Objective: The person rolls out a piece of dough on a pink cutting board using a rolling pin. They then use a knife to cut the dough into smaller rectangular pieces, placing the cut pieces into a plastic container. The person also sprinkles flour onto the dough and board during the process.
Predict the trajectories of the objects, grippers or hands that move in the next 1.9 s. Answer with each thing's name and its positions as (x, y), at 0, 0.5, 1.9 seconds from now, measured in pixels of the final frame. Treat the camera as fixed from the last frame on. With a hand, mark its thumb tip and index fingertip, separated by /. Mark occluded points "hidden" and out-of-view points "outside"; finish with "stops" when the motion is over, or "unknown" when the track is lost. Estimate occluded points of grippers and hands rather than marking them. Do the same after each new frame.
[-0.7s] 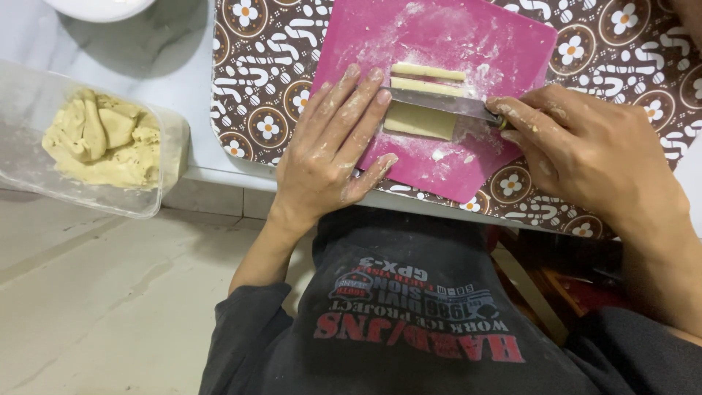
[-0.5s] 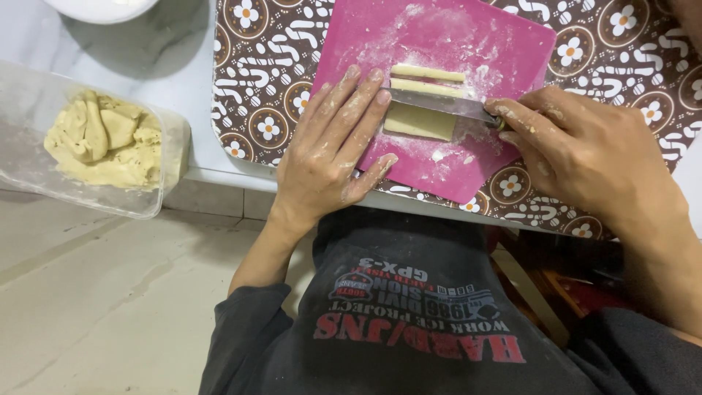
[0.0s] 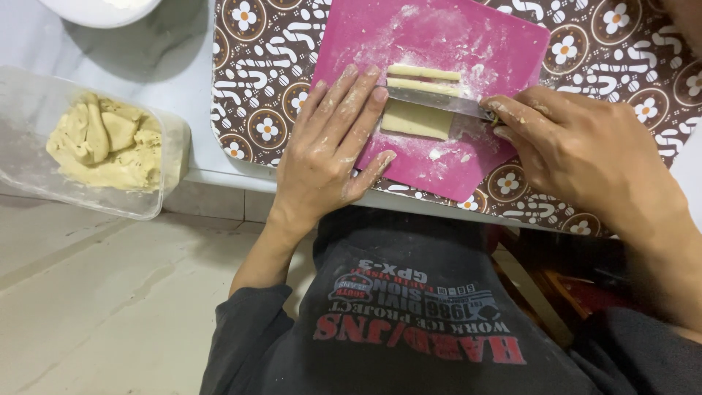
right hand: (525, 131)/(494, 93) (523, 136)/(490, 91) (502, 119)/(486, 92)

